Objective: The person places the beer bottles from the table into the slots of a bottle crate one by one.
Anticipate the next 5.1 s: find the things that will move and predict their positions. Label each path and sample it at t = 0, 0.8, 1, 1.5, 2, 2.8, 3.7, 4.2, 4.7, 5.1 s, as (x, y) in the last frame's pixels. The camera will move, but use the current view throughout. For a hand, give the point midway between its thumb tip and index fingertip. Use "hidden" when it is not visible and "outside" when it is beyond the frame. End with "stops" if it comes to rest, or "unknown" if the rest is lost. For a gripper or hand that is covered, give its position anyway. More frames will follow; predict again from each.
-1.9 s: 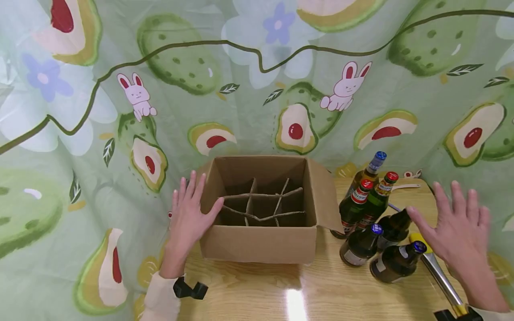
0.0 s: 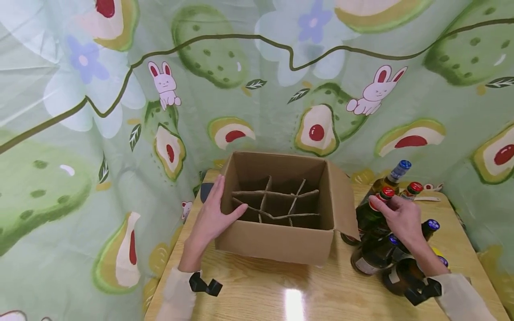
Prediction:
green beer bottle with red neck label: (368, 215) (376, 203) (382, 195) (391, 158) (325, 139) (255, 154) (246, 173) (248, 178) stops
right hand: (374, 205) (387, 189) (394, 175) (411, 122) (334, 91) (256, 126) (244, 158) (246, 165) (247, 169) (244, 164)

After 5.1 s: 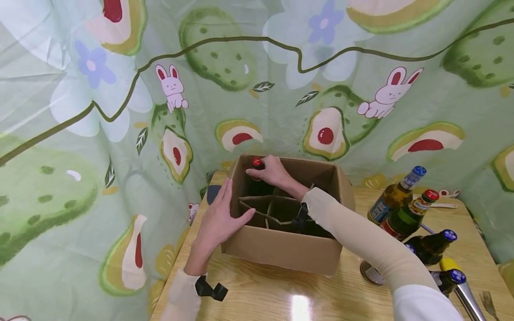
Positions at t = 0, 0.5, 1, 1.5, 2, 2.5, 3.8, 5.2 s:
green beer bottle with yellow neck label: (406, 218) (406, 218) (406, 218) (406, 218) (406, 218) (406, 223) (392, 221) (432, 168)
right hand: (251, 167) (253, 171) (260, 150) (327, 149) (416, 168) (408, 195) (388, 205) (445, 156)

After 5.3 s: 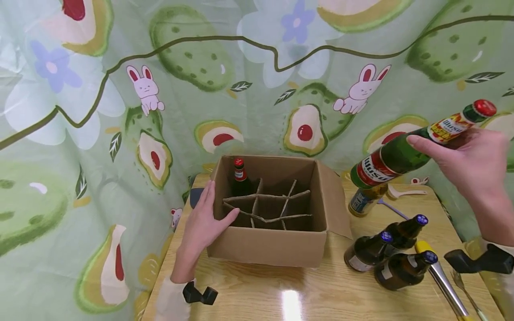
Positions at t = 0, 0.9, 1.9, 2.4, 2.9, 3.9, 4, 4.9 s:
green beer bottle with yellow neck label: (406, 153) (283, 168) (231, 194) (230, 206) (230, 212) stops
right hand: (417, 137) (288, 141) (232, 199) (230, 211) (233, 218) (236, 213) (241, 210) (364, 150)

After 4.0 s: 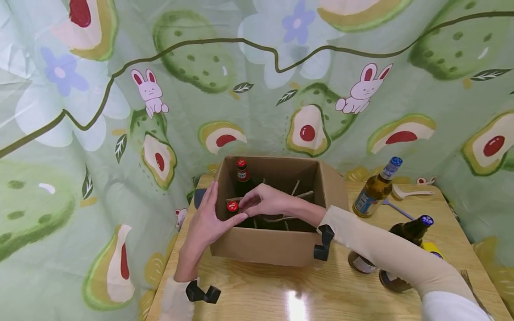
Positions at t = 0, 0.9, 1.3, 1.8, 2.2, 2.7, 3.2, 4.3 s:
golden beer bottle with blue cap: (375, 189) (375, 189) (375, 189) (376, 189) (376, 190) (375, 190) (375, 191) (397, 161)
right hand: (243, 210) (367, 150) (398, 150) (379, 170) (378, 175) (379, 179) (376, 179) (403, 148)

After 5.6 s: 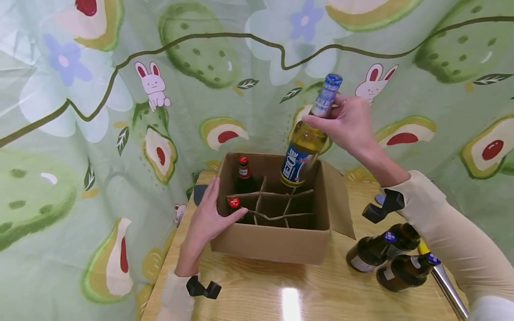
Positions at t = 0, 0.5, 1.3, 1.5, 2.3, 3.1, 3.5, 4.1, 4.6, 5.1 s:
golden beer bottle with blue cap: (306, 143) (284, 158) (279, 170) (278, 172) (278, 175) (286, 174) stops
right hand: (309, 115) (282, 146) (279, 165) (278, 168) (275, 169) (292, 170) (331, 182) (409, 233) (414, 251) (410, 252)

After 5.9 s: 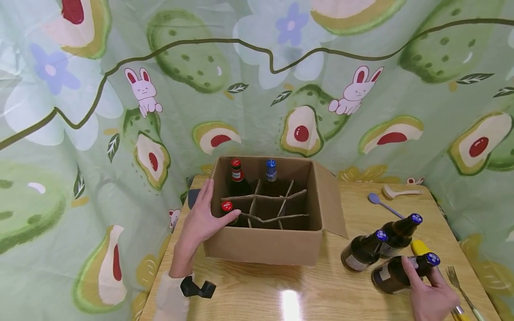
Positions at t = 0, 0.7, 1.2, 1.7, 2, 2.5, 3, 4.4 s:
dark brown beer bottle with blue cap: (401, 272) (439, 262) (437, 226) (356, 183) (306, 179) (278, 187) (272, 187) (267, 203)
right hand: (406, 251) (449, 241) (458, 194) (365, 160) (312, 153) (277, 170) (270, 170) (268, 202)

